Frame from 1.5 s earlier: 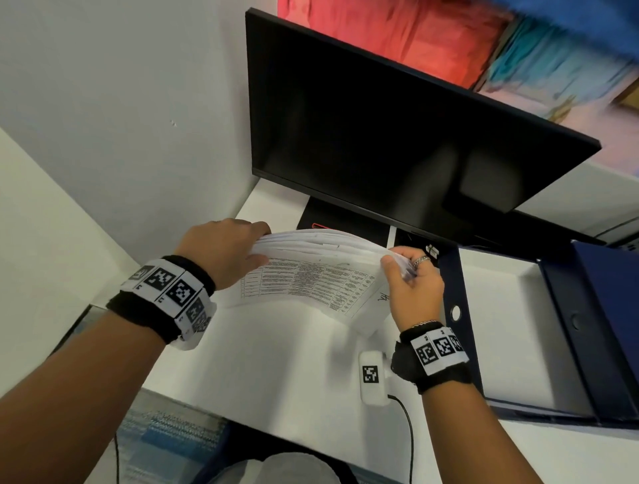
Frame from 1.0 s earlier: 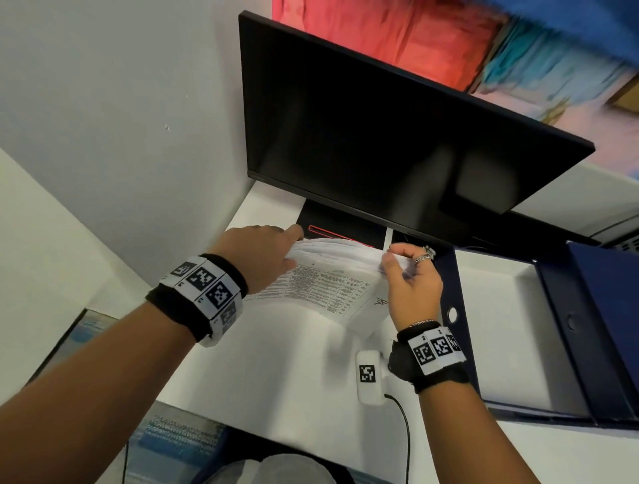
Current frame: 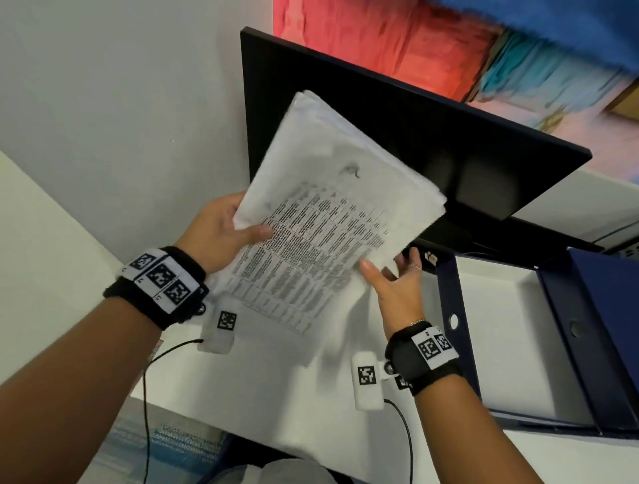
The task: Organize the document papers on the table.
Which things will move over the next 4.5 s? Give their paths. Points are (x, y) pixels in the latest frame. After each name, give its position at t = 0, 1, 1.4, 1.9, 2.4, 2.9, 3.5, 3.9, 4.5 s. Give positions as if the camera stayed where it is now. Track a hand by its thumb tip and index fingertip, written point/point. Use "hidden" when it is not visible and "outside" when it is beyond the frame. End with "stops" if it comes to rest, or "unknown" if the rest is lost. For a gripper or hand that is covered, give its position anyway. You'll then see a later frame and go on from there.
stack of printed white papers: (318, 218) (318, 242) (318, 246) (322, 248) (322, 256) (324, 252) (327, 247) (302, 248) (295, 265)
left hand: (273, 232)/(274, 208) (257, 178)/(268, 170) (265, 165)/(276, 169) (301, 225)/(294, 199) (260, 212)/(279, 216) (300, 223)/(277, 182) (291, 227)/(270, 203) (271, 225)/(273, 212) (221, 274)/(211, 252)
right hand: (357, 260)/(403, 246) (397, 227)/(390, 221) (396, 229)/(412, 217) (361, 256)/(384, 230) (395, 245)/(403, 235) (371, 258)/(386, 238) (369, 251)/(380, 239) (331, 241)/(353, 229) (359, 282)/(376, 267)

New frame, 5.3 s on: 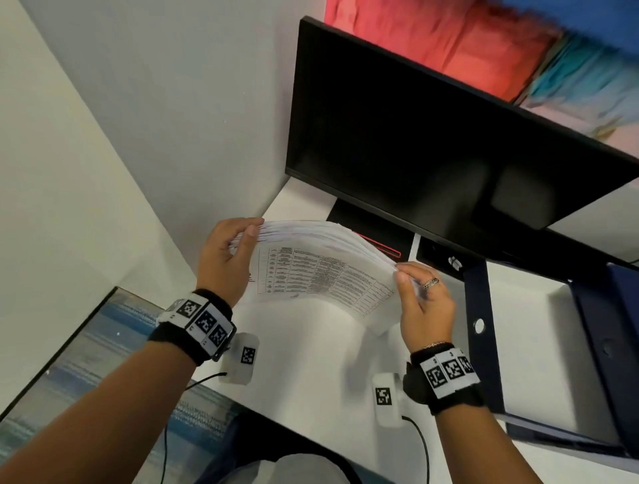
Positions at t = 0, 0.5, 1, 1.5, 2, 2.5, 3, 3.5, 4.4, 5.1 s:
stack of printed white papers: (326, 267) (322, 267) (325, 274) (325, 279) (328, 270) (316, 312) (312, 309) (334, 227) (325, 265) (351, 208)
left hand: (252, 227)/(261, 222) (246, 216)/(265, 209) (272, 243)/(275, 234) (286, 252)/(283, 235) (269, 227)/(262, 213) (266, 265)/(243, 263) (259, 287)/(252, 287) (252, 228)/(251, 212) (245, 221)/(243, 206) (307, 205)/(305, 192)
right hand: (400, 275)/(398, 266) (390, 278)/(393, 264) (390, 280)/(397, 269) (390, 281)/(386, 260) (402, 265)/(404, 259) (378, 320)/(394, 317) (368, 313)/(393, 314) (392, 262)/(400, 250) (398, 276)/(407, 267) (380, 243)/(449, 217)

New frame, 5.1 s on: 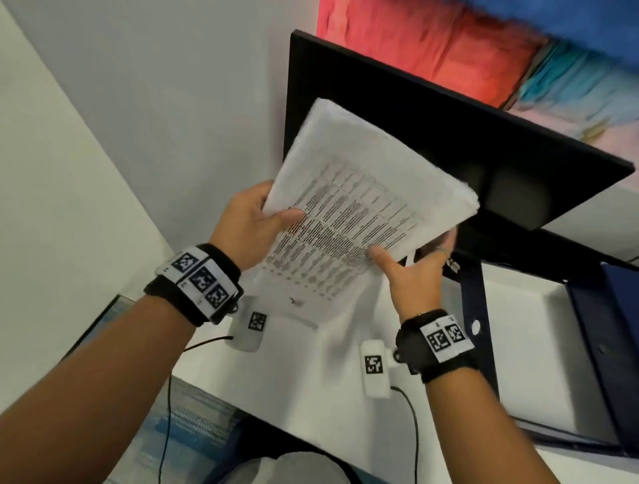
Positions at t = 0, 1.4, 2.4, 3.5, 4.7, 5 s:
stack of printed white papers: (344, 213) (330, 249) (339, 249) (319, 280) stops
left hand: (301, 210)/(299, 198) (301, 219)/(294, 204) (304, 220)/(316, 202) (256, 268)/(246, 259) (264, 277)/(245, 260) (261, 252)/(263, 235)
right hand: (373, 247)/(442, 220) (359, 251)/(380, 227) (362, 244)/(364, 239) (380, 292)/(391, 284) (381, 302)/(399, 287) (391, 287)/(411, 259)

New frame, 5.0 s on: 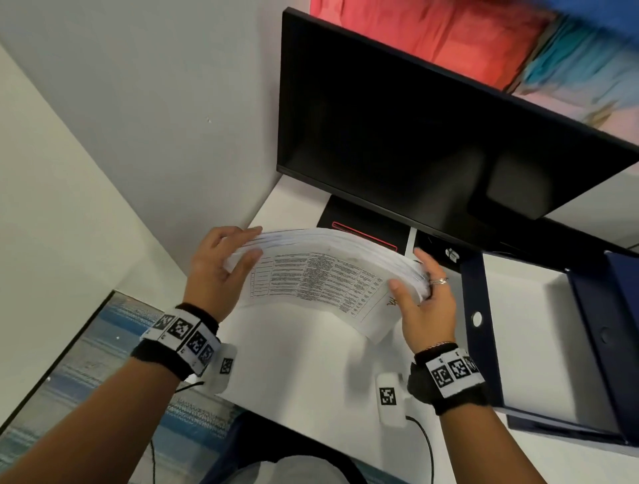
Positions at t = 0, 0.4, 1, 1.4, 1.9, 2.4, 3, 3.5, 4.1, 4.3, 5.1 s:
stack of printed white papers: (323, 274) (321, 278) (322, 273) (318, 278) (318, 271) (313, 311) (329, 244) (327, 267) (324, 268) (321, 266) (311, 303)
left hand: (257, 248)/(258, 230) (256, 251)/(262, 238) (268, 248)/(263, 234) (257, 252)/(252, 230) (257, 255)/(254, 243) (249, 286)/(243, 285) (247, 254)/(244, 246) (246, 238)/(251, 227) (249, 255)/(242, 240) (245, 246)/(237, 240) (246, 290)/(241, 291)
right hand: (392, 281)/(412, 252) (412, 271)/(408, 268) (384, 276)/(412, 254) (389, 281)/(397, 261) (387, 286)/(396, 277) (384, 323)/(383, 311) (404, 276)/(404, 272) (387, 298)/(395, 292) (390, 296)/(391, 294) (396, 285)/(401, 277) (389, 311)/(392, 312)

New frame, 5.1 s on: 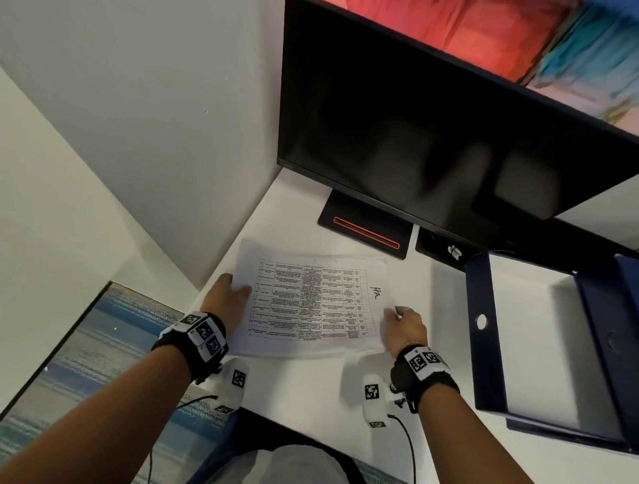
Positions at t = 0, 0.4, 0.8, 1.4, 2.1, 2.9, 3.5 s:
stack of printed white papers: (312, 301) (310, 304) (309, 306) (309, 303) (336, 243) (308, 300) (308, 299)
left hand: (245, 287)/(240, 288) (245, 294)/(242, 289) (244, 290)/(234, 283) (246, 291)/(235, 288) (238, 246)/(241, 239) (241, 295)/(237, 296) (252, 299)/(241, 297)
right hand: (391, 311)/(393, 310) (384, 277)/(397, 260) (389, 256)/(385, 262) (386, 268)/(391, 270) (395, 269)/(405, 257) (382, 311)/(389, 298) (384, 314)/(385, 314)

